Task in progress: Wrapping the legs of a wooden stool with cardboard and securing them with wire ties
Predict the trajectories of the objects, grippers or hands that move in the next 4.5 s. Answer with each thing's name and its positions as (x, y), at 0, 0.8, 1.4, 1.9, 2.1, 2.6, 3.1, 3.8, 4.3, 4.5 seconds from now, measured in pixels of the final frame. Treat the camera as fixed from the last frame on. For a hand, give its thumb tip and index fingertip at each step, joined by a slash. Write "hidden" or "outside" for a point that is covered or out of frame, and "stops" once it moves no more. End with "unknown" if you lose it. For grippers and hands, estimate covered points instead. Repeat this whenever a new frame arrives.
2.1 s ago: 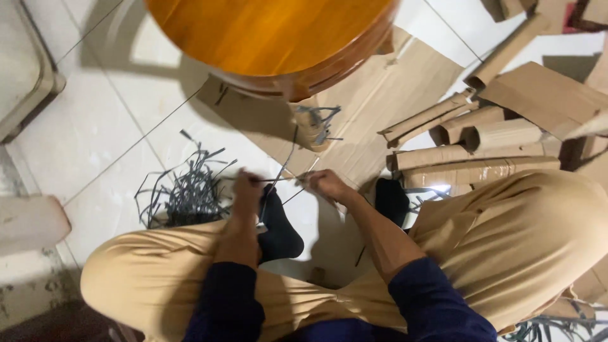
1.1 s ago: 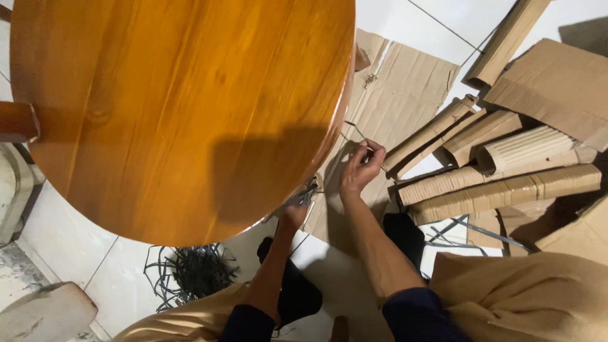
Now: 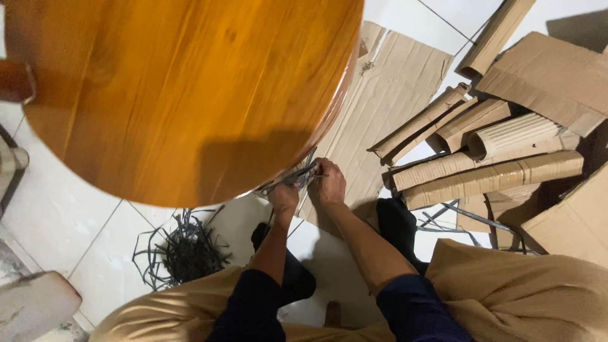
dark tie strip: (304, 177) (312, 181) (321, 180) (311, 181) (311, 181) (314, 176) (314, 186) (318, 183) stops
left hand: (292, 182)/(290, 187) (311, 178)/(312, 175) (317, 171)/(311, 170) (314, 176)/(312, 176) (312, 174)/(310, 174) (318, 177)/(315, 178) (312, 182)/(311, 190) (318, 181)/(313, 186) (310, 192)/(308, 198) (308, 195)/(306, 199)
right hand: (316, 172)/(315, 170) (323, 192)/(322, 184) (307, 203)/(308, 196) (315, 181)/(313, 184) (314, 181)/(316, 186) (312, 176)/(314, 183) (319, 179)/(319, 185) (324, 174)/(321, 176) (328, 162)/(328, 161) (323, 166)/(324, 160)

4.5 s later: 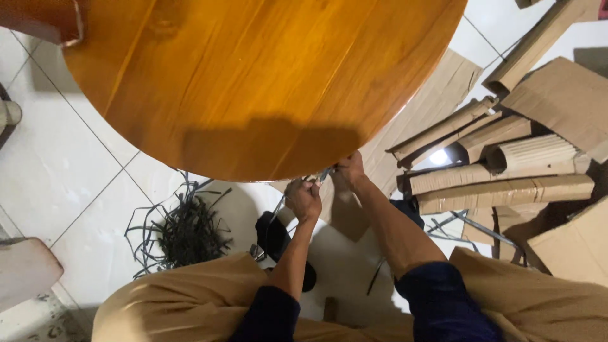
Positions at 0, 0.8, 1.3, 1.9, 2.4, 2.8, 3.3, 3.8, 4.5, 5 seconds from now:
left hand: (318, 187)/(314, 191) (318, 174)/(313, 176) (320, 171)/(314, 175) (323, 171)/(322, 171) (328, 160)/(319, 167) (330, 161)/(324, 168) (331, 168)/(325, 170) (330, 167)/(324, 170) (327, 169)/(320, 171) (325, 176)/(322, 174)
right hand: (334, 161)/(335, 155) (340, 156)/(343, 145) (330, 174)/(332, 164) (331, 163)/(333, 163) (332, 170)/(335, 174) (334, 178)/(329, 166) (330, 172)/(333, 170) (330, 170)/(330, 170) (325, 181)/(325, 172) (329, 173)/(328, 173)

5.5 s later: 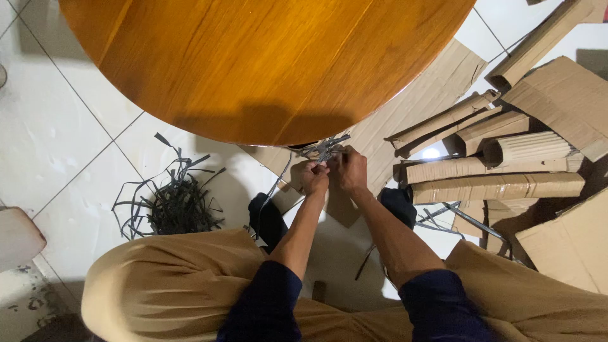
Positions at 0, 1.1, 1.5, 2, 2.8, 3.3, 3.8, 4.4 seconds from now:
round wooden stool: (266, 52) (266, 52) outside outside outside (270, 5) outside outside
dark tie strip: (329, 161) (249, 181) stops
dark tie strip: (278, 180) (278, 180) (278, 180) (278, 180) (278, 180) (278, 180) (257, 163) (206, 179)
left hand: (321, 162)/(320, 161) outside/(80, 10) (160, 26)/(129, 29) (109, 9)/(107, 8) outside (109, 94)/(113, 99) (264, 171)/(243, 165) (210, 171)/(224, 163)
right hand: (334, 151)/(338, 155) outside outside outside (391, 41)/(380, 53) (384, 44)/(409, 53) outside outside

